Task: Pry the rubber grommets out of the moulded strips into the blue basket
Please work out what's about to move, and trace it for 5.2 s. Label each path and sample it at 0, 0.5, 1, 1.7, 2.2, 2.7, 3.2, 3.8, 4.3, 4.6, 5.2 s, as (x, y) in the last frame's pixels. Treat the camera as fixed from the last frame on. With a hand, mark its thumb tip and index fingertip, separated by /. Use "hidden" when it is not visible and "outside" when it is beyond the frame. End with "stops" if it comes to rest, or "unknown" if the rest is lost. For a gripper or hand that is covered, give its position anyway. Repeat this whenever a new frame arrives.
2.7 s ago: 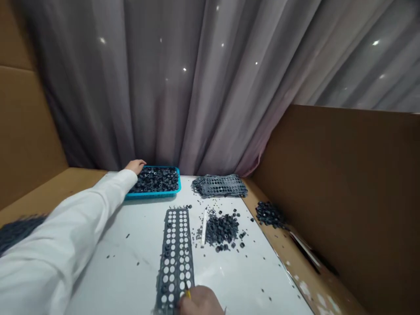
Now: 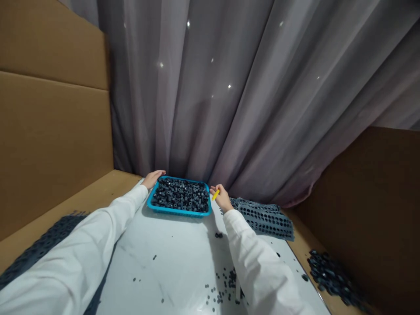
yellow pry tool: (215, 195) (215, 194) (221, 209) (225, 278) (103, 280) (136, 243) (196, 255) (190, 254) (212, 236) (208, 242) (205, 243)
moulded rubber strip with grommets: hidden hidden hidden (71, 310) (72, 305) (111, 304) outside outside outside outside outside
left hand: (162, 171)/(165, 173) (161, 170)/(167, 171) (160, 172)/(160, 170) (125, 210)/(122, 207) outside outside outside (174, 261)/(179, 250) (181, 240)/(186, 237) (178, 243)/(184, 242) (182, 242)/(183, 243)
right hand: (210, 189)/(215, 190) (213, 188)/(218, 190) (216, 201)/(221, 203) (203, 256)/(205, 262) (109, 272)/(113, 263) (137, 238)/(139, 232) (192, 245)/(200, 243) (184, 237)/(191, 238) (202, 229)/(196, 228) (193, 240)/(194, 242) (192, 240)/(193, 244)

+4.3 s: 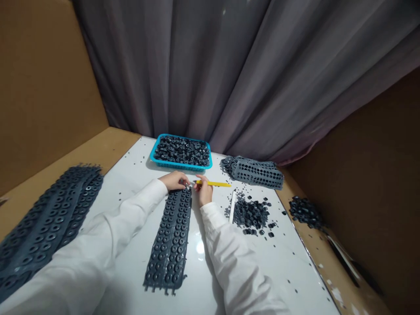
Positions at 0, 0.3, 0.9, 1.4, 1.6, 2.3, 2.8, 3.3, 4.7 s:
yellow pry tool: (213, 184) (208, 189) (205, 189) (205, 189) (205, 189) (204, 188) (226, 183) (210, 192) (207, 192)
right hand: (204, 178)/(197, 178) (195, 187)/(196, 189) (194, 187)/(195, 190) (194, 187)/(195, 189) (194, 187)/(196, 190) (194, 188)/(196, 189) (212, 178)/(212, 180) (201, 187)/(201, 193) (200, 188)/(201, 194)

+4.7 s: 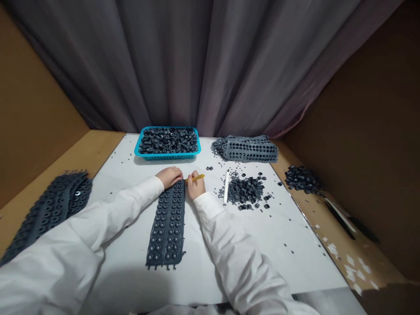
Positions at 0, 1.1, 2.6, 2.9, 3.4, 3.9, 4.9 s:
yellow pry tool: (198, 178) (198, 177) (211, 266) (208, 269) (208, 266) (215, 261) (214, 258)
left hand: (181, 178)/(181, 179) (183, 179)/(182, 181) (175, 258)/(179, 252) (177, 256)/(180, 251) (179, 252)/(177, 256) (168, 241)/(179, 238) (181, 250)/(181, 251)
right hand: (190, 175)/(192, 180) (190, 175)/(192, 179) (188, 263)/(191, 266) (187, 265)/(189, 269) (188, 264)/(191, 271) (192, 257)/(192, 258) (192, 253)/(192, 257)

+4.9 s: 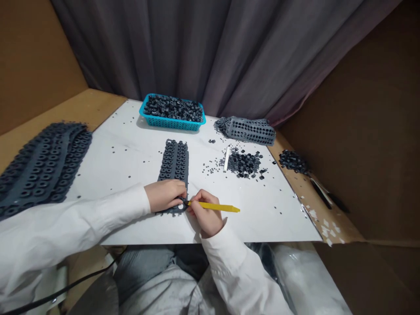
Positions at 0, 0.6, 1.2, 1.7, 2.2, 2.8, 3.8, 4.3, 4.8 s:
yellow pry tool: (215, 207) (211, 206) (218, 200) (211, 198) (211, 192) (212, 189) (212, 183) (209, 179) (217, 177)
left hand: (183, 200)/(182, 201) (182, 200)/(181, 202) (179, 177)/(183, 177) (181, 195)/(183, 195) (180, 165)/(180, 166) (181, 189)/(183, 189) (182, 183)/(186, 182) (184, 181)/(182, 184) (172, 159)/(173, 162)
right hand: (193, 202)/(193, 205) (192, 203)/(193, 206) (196, 196)/(196, 198) (192, 195)/(191, 198) (192, 193)/(192, 195) (192, 189)/(193, 191) (192, 183)/(194, 184) (191, 183)/(193, 184) (197, 169)/(195, 170)

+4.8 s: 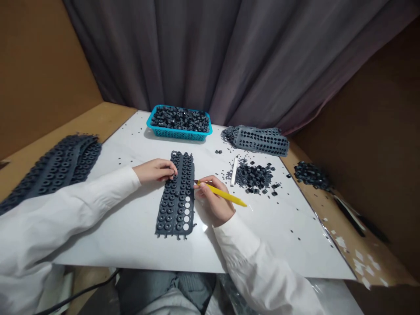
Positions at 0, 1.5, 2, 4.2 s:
yellow pry tool: (223, 194) (211, 111) hidden (254, 147)
left hand: (176, 172)/(177, 175) (180, 119)/(181, 115) (197, 121)/(197, 121) unknown
right hand: (201, 184)/(199, 185) (210, 113)/(214, 109) unknown

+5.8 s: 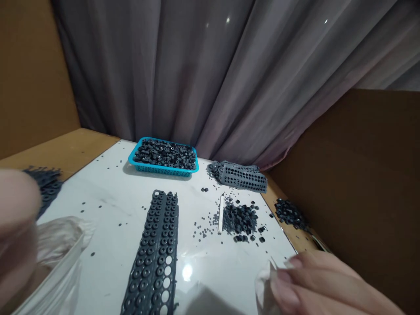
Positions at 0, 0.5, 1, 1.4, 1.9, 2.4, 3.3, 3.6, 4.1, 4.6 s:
yellow pry tool: hidden hidden (281, 262) (206, 241) (200, 237) (202, 240) (202, 236) (209, 228) (204, 223) (200, 222)

